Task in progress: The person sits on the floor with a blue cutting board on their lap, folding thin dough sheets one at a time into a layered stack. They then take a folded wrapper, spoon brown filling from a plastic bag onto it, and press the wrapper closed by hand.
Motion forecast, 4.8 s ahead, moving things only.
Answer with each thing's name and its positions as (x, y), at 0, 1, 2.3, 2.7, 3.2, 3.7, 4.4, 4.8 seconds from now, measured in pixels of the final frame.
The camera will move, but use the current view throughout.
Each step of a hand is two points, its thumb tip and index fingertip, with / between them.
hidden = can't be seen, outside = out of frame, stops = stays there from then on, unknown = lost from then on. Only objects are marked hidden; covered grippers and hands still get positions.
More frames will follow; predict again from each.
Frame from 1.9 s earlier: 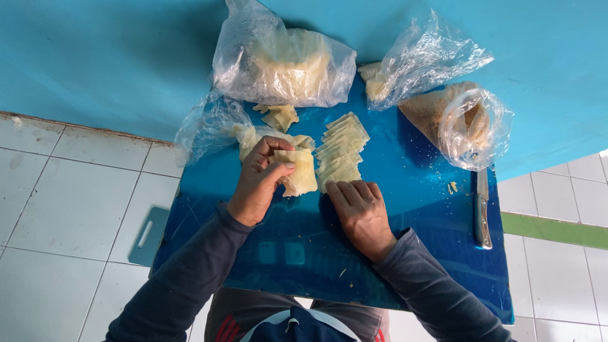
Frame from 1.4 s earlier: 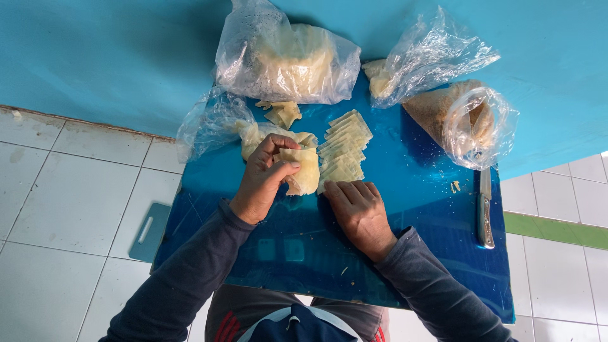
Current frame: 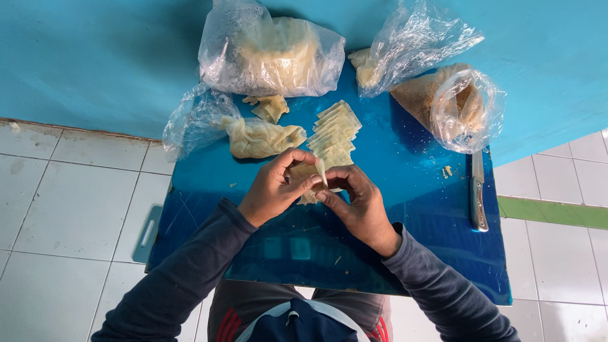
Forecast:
stack of thin dough sheets: (304, 182) (292, 165) (292, 167) (292, 166) (303, 170) (306, 180) (309, 186) (313, 178)
thin dough sheet: (322, 173) (355, 161) (322, 179) (321, 180) (326, 190) stops
thin dough sheet: hidden hidden hidden hidden hidden (317, 175) (333, 176) (343, 173)
left hand: (318, 181)/(315, 163) (289, 159)/(285, 145) (289, 160)/(288, 146) (290, 159)/(287, 146) (304, 179)/(309, 153) (317, 187)/(316, 162) (312, 182)/(316, 173) (311, 180)/(308, 173)
right hand: (322, 196)/(326, 179) (373, 151)/(367, 149) (319, 206)/(311, 189) (317, 207)/(306, 193) (333, 187)/(340, 173) (328, 191)/(330, 180) (340, 183)/(333, 172) (358, 171)/(353, 165)

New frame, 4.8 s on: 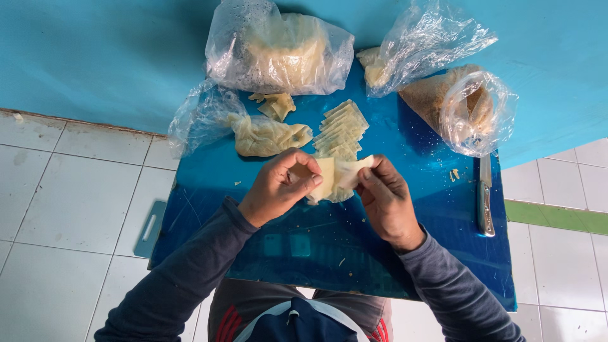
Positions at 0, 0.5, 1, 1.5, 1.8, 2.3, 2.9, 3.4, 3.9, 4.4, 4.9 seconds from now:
stack of thin dough sheets: (320, 179) (309, 170) (308, 183) (311, 181) (299, 167) (299, 165) (304, 168) (318, 180) (320, 183) (324, 185) (322, 188)
thin dough sheet: (351, 174) (364, 160) (345, 177) (349, 169) (337, 182) (327, 184) (328, 184) (334, 201) stops
left hand: (318, 180)/(315, 173) (306, 167)/(307, 161) (324, 194)/(320, 179) (316, 176)/(316, 170) (301, 157)/(300, 152) (304, 162)/(300, 156) (304, 165)/(306, 156) (320, 194)/(326, 163) (328, 204)/(328, 170) (323, 196)/(330, 170) (327, 195)/(330, 174)
right hand: (366, 172)/(361, 167) (380, 156)/(374, 151) (364, 176)/(361, 165) (369, 169)/(364, 160) (359, 163)/(359, 157) (328, 209)/(322, 191) (327, 211)/(320, 193) (327, 202)/(337, 182) (333, 201)/(339, 186) (345, 190)/(344, 183) (332, 200)/(338, 187)

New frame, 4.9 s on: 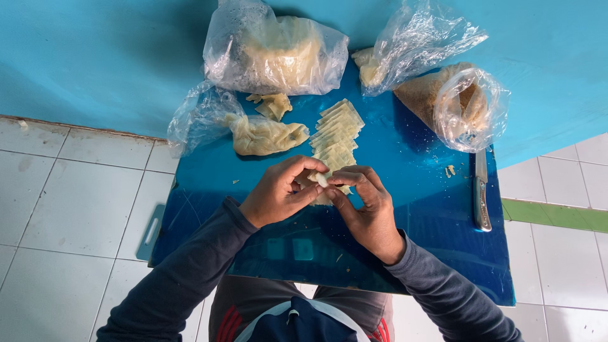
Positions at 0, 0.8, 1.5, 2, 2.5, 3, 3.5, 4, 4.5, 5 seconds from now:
stack of thin dough sheets: (316, 182) (315, 188) (309, 187) (306, 178) (290, 166) (291, 167) (291, 169) (294, 170) (310, 185) (316, 194)
thin dough sheet: (323, 180) (328, 182) (328, 181) (344, 168) (371, 154) (323, 186) (321, 190) (319, 193) (327, 207) (327, 207)
left hand: (321, 190)/(324, 169) (319, 188)/(323, 171) (315, 188)/(313, 169) (294, 174)/(292, 158) (277, 160)/(272, 143) (281, 161)/(276, 145) (285, 162)/(279, 148) (287, 164)/(282, 148) (309, 182)/(308, 167) (319, 186)/(315, 177)
right hand: (327, 194)/(331, 181) (344, 181)/(339, 179) (338, 187)/(339, 179) (363, 161)/(359, 154) (379, 145)/(376, 143) (327, 207)/(322, 188) (318, 213)/(312, 193) (313, 216)/(308, 196) (325, 202)/(333, 179) (335, 191)/(334, 184)

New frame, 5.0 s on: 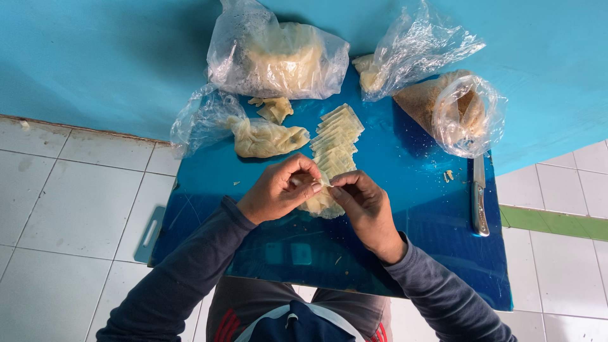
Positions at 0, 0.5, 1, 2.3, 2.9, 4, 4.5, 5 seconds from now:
stack of thin dough sheets: (316, 196) (307, 189) (314, 193) (293, 170) (294, 171) (314, 193) (289, 175) (279, 165)
thin dough sheet: (326, 181) (335, 174) (328, 185) (317, 197) (317, 200) (321, 211) stops
left hand: (319, 188)/(315, 179) (305, 178)/(301, 168) (322, 194)/(318, 176) (290, 160)/(287, 151) (292, 162)/(288, 151) (310, 181)/(315, 178) (283, 160)/(281, 155) (268, 154)/(264, 141)
right hand: (335, 193)/(334, 186) (352, 174)/(346, 166) (341, 189)/(336, 184) (312, 222)/(308, 204) (313, 230)/(307, 208) (353, 180)/(345, 178) (364, 174)/(355, 171) (354, 180)/(348, 174)

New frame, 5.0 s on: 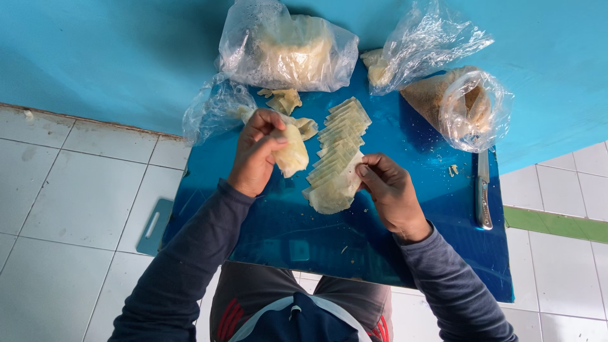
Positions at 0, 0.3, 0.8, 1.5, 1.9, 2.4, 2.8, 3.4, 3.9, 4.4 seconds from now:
stack of thin dough sheets: (291, 152) (277, 139) (277, 137) (317, 166) (317, 170) (316, 173) (318, 174) (318, 174) (312, 170) (304, 161)
thin dough sheet: (350, 176) (351, 165) (288, 102) stops
thin dough sheet: hidden hidden hidden hidden (322, 157) (322, 163) (322, 163) (331, 169) (323, 163) (356, 161)
left hand: (281, 141)/(276, 128) (267, 127)/(261, 115) (267, 124)/(264, 113) (322, 174)/(323, 148) (322, 168)/(321, 148) (322, 172)/(325, 152) (325, 175)/(325, 154) (319, 174)/(321, 156) (313, 167)/(314, 148) (297, 157)/(295, 139)
right hand: (363, 169)/(357, 163) (359, 154)/(354, 152) (307, 113)/(303, 100) (328, 174)/(333, 160) (331, 172)/(329, 162) (333, 173)/(331, 166) (331, 175)/(331, 170) (343, 163)/(338, 160) (324, 182)/(331, 160) (368, 155)/(359, 150)

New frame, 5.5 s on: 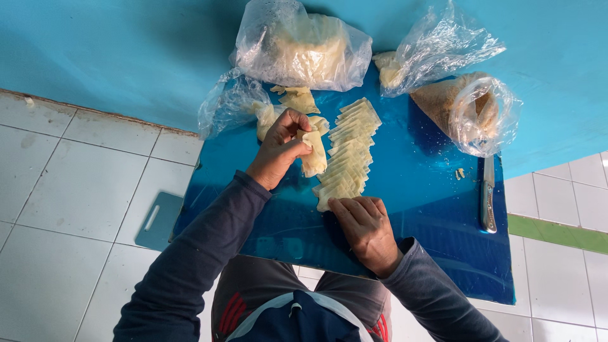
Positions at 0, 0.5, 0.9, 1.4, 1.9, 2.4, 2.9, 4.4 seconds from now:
stack of thin dough sheets: (313, 154) (329, 175) (331, 181) (324, 185) (319, 194) (316, 196) (320, 199) (320, 184)
thin dough sheet: (334, 197) (340, 209) (340, 209) (340, 209) (340, 209) (340, 209) (340, 209) hidden
thin dough sheet: hidden hidden (358, 178) (342, 189) (340, 200) (337, 205) (375, 203) (336, 212)
left hand: (308, 147)/(306, 131) (330, 172)/(331, 154) (334, 175)/(334, 162) (326, 176)/(324, 164) (320, 186)/(319, 173) (316, 188)/(316, 175) (317, 192)/(317, 178) (323, 177)/(327, 165)
right hand: (339, 219)/(331, 199) (339, 196)/(353, 174) (365, 179)/(360, 171) (364, 184)/(359, 175) (354, 201)/(357, 177) (345, 217)/(347, 209) (396, 198)/(406, 179) (332, 223)/(337, 210)

